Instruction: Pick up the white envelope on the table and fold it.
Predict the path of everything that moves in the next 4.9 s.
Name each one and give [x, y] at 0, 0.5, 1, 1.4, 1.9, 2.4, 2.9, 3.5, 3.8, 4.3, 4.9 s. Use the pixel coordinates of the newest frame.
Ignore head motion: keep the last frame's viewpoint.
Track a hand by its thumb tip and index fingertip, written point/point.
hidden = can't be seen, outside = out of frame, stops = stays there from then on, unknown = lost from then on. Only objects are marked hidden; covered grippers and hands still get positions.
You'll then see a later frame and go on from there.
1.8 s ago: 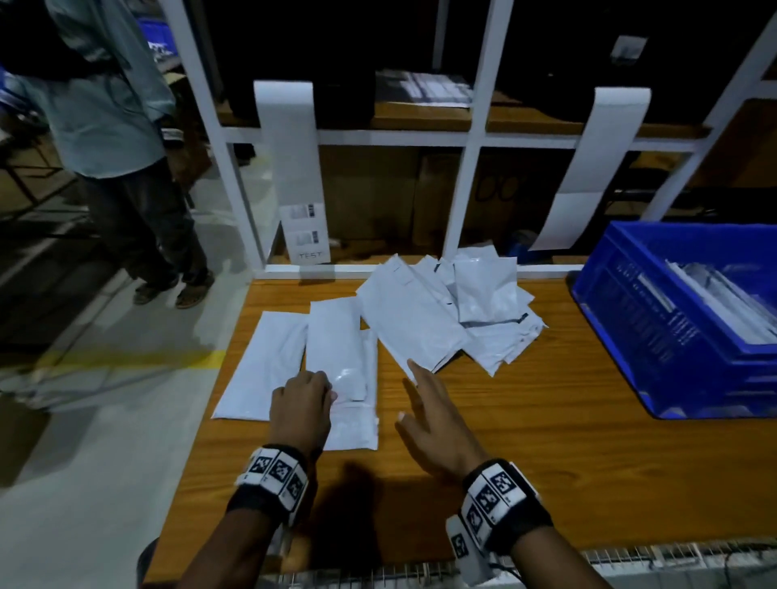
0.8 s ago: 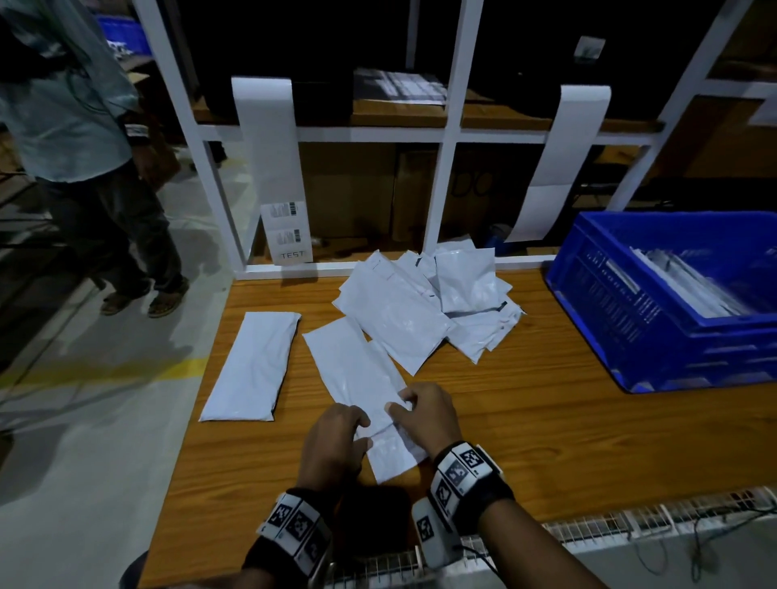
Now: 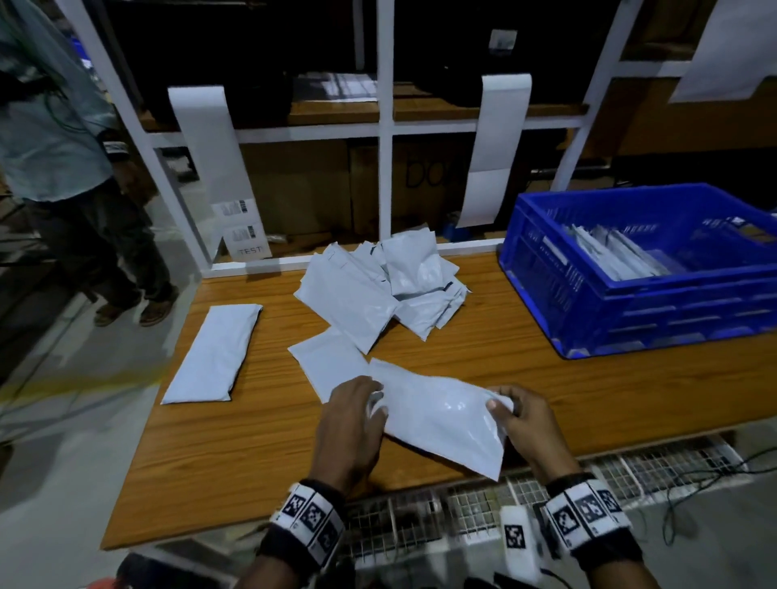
white envelope: [437, 415] [491, 422] [506, 419] [502, 415] [502, 416] [496, 418] [500, 412] [499, 411] [493, 409] [502, 411] [495, 411]
left hand: [388, 409]/[385, 389] [478, 436]/[456, 412] [488, 434]/[476, 405] [488, 428]/[478, 397] [480, 405]/[470, 384] [477, 414]/[475, 389] [480, 399]/[475, 376] [462, 412]/[449, 388] [458, 408]/[440, 382] stops
right hand: [492, 401]/[490, 396] [539, 406]/[539, 382] [513, 410]/[502, 384] [504, 418]/[501, 386] [514, 397]/[503, 372] [495, 400]/[490, 373] [501, 391]/[493, 370] [488, 408]/[481, 382] [515, 400]/[511, 374] [491, 393]/[486, 375] [512, 402]/[503, 378]

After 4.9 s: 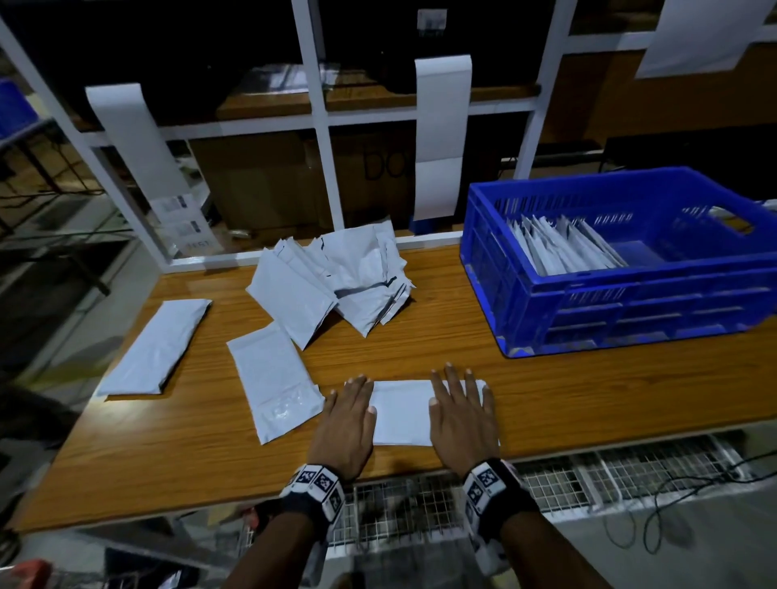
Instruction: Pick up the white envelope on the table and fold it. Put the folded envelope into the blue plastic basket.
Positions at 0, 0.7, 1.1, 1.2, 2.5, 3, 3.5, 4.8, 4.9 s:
white envelope: [413, 412] [419, 414] [422, 412] [421, 412] [410, 420] [419, 429] [457, 457] [688, 401] [696, 371]
left hand: [370, 405]/[370, 381] [370, 407]/[371, 386] [381, 417]/[384, 387] [385, 418]/[389, 388] [377, 425]/[383, 399] [385, 439]/[382, 403] [413, 438]/[408, 396] [655, 339]/[655, 343] [668, 301]/[668, 301]
right hand: [436, 402]/[436, 378] [416, 415]/[417, 394] [460, 401]/[486, 380] [457, 396]/[485, 379] [442, 412]/[449, 386] [491, 430]/[525, 431] [508, 464]/[525, 464] [704, 407]/[705, 403] [711, 366]/[721, 376]

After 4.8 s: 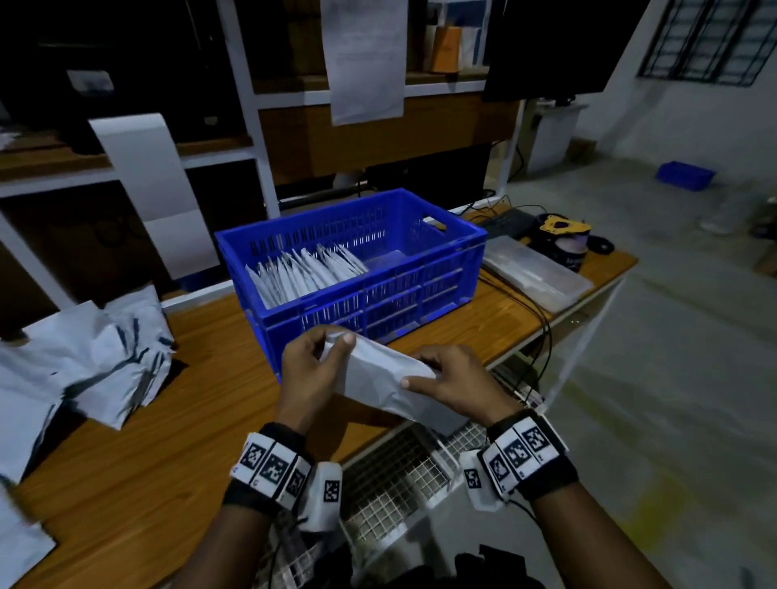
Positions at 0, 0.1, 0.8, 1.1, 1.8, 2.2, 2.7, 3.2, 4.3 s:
white envelope: [388, 379] [386, 353] [375, 202] [381, 225] [373, 254] [363, 275] [359, 269] [359, 262] [300, 236]
left hand: [349, 338]/[351, 341] [345, 304]/[348, 304] [328, 265]/[330, 268] [296, 262]/[288, 266] [295, 270]/[271, 257] [292, 272]/[266, 260] [293, 272]/[269, 263] [294, 271]/[274, 264] [260, 307]/[229, 272]
right hand: [402, 380]/[407, 374] [399, 344]/[410, 349] [381, 191]/[393, 201] [375, 202]/[387, 202] [373, 248]/[382, 248] [347, 274]/[362, 277] [326, 243]/[342, 247] [332, 239]/[341, 222] [280, 235]/[294, 193]

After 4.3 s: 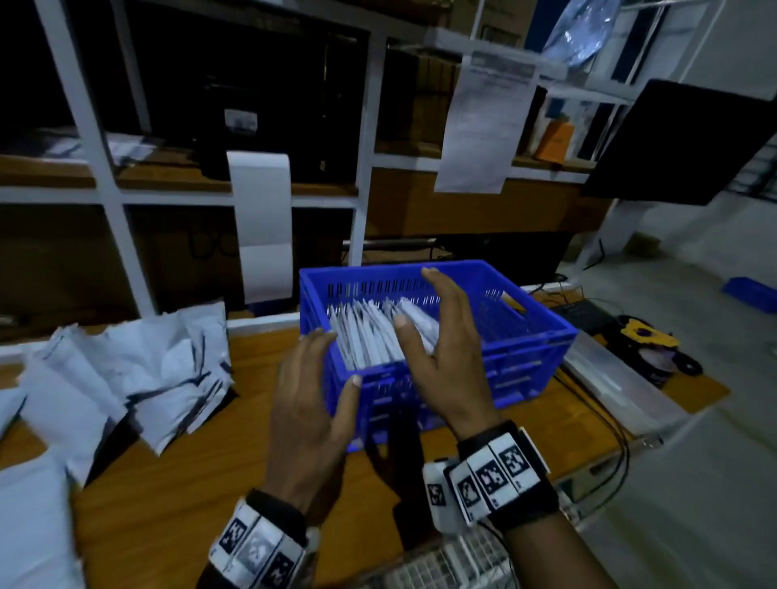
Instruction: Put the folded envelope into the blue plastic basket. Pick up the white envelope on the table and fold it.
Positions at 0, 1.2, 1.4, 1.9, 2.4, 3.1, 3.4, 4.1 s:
white envelope: [30, 528] [30, 528] [48, 552] [81, 582] [172, 581] [188, 577] [192, 568] [184, 565]
left hand: [353, 384]/[330, 339] outside outside outside outside/[63, 567] [167, 585]/[176, 535] [170, 572]/[185, 520] outside/[101, 541]
right hand: [401, 319]/[422, 276] outside/[60, 568] outside/[87, 560] outside outside [199, 566]/[214, 526] [206, 551]/[227, 513] [190, 522]/[209, 481]

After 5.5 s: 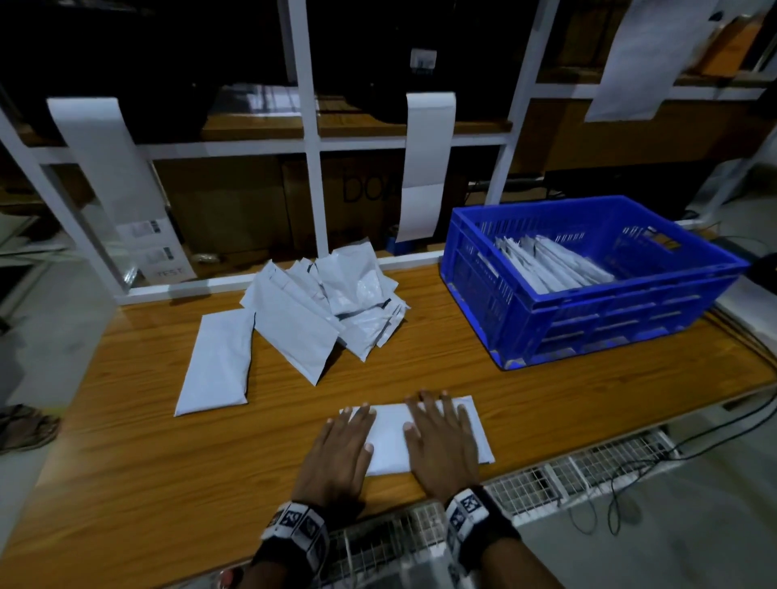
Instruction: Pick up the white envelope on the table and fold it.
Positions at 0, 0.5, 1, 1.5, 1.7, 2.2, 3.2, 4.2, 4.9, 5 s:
white envelope: [410, 436] [423, 434] [413, 440] [411, 437] [409, 436] [416, 452] [421, 440] [420, 437] [408, 443] [407, 442]
left hand: [365, 444]/[371, 413] [400, 431]/[396, 413] [418, 441]/[411, 407] [364, 437]/[360, 402] [367, 436]/[357, 402] [372, 447]/[355, 396] [408, 429]/[413, 412] [395, 436]/[388, 401] [371, 433]/[364, 403] [371, 434]/[363, 405]
right hand: [409, 428]/[409, 408] [464, 423]/[462, 395] [435, 408]/[439, 391] [462, 416]/[461, 389] [455, 411]/[460, 391] [446, 436]/[459, 418] [442, 420]/[439, 410] [437, 423]/[448, 393] [442, 435]/[457, 407] [441, 434]/[457, 408]

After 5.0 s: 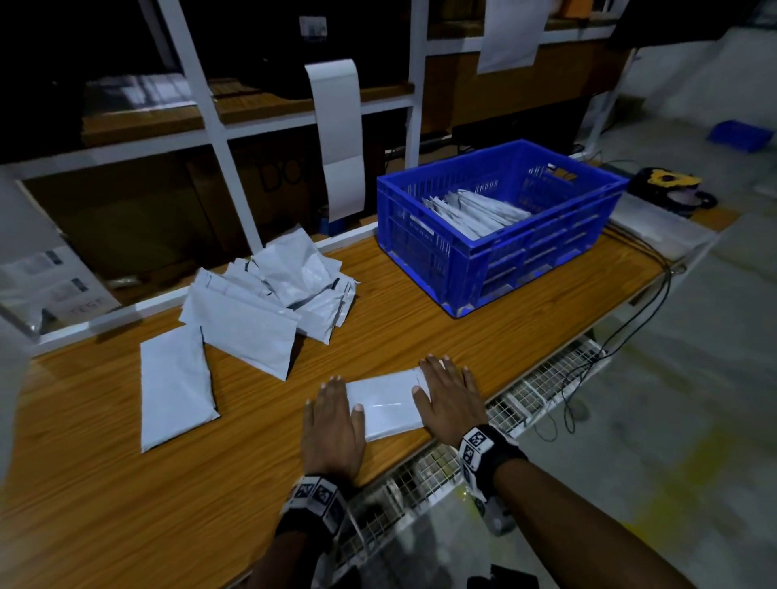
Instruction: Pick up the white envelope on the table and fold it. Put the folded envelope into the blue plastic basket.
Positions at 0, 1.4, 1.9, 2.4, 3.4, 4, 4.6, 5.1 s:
white envelope: [387, 403] [552, 284] [568, 151] [547, 121] [512, 187] [497, 210] stops
left hand: [353, 405]/[338, 382] [541, 334]/[514, 296] [515, 220]/[502, 191] [516, 219]/[497, 226] [515, 204]/[489, 221] [517, 205]/[503, 230] [518, 205]/[507, 230] [524, 203]/[515, 227]
right hand: [416, 386]/[424, 360] [589, 298]/[587, 293] [600, 175]/[599, 164] [573, 135]/[574, 130] [524, 178]/[520, 179] [510, 214]/[507, 211] [506, 203]/[506, 206] [500, 190]/[493, 186]

